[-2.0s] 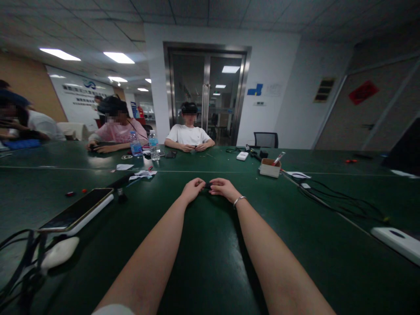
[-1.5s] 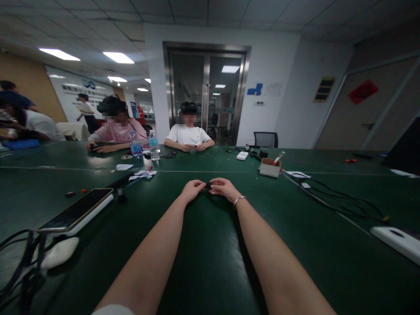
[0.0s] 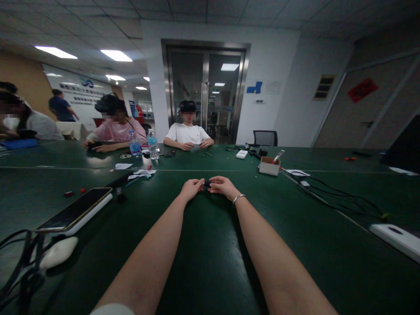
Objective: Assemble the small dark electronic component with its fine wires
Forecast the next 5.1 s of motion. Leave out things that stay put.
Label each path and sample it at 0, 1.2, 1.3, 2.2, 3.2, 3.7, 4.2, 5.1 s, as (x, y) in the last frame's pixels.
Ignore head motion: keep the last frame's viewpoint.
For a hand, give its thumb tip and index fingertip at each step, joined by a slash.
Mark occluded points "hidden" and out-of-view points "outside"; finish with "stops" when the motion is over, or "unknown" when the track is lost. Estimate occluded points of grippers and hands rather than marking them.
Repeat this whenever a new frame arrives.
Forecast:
small black electronic component: (207, 184) (206, 185) (206, 185) (284, 190) stops
small black electronic component: (121, 196) (121, 196) (121, 196) (121, 196) hidden hidden (160, 188) (206, 183)
left hand: (204, 179)/(204, 187) (204, 179)/(203, 186) (204, 178)/(203, 187) (207, 181)/(205, 184) (142, 181)/(128, 179) unknown
right hand: (209, 185)/(210, 181) (209, 187)/(211, 182) (208, 188)/(210, 181) (222, 177)/(224, 174) unknown

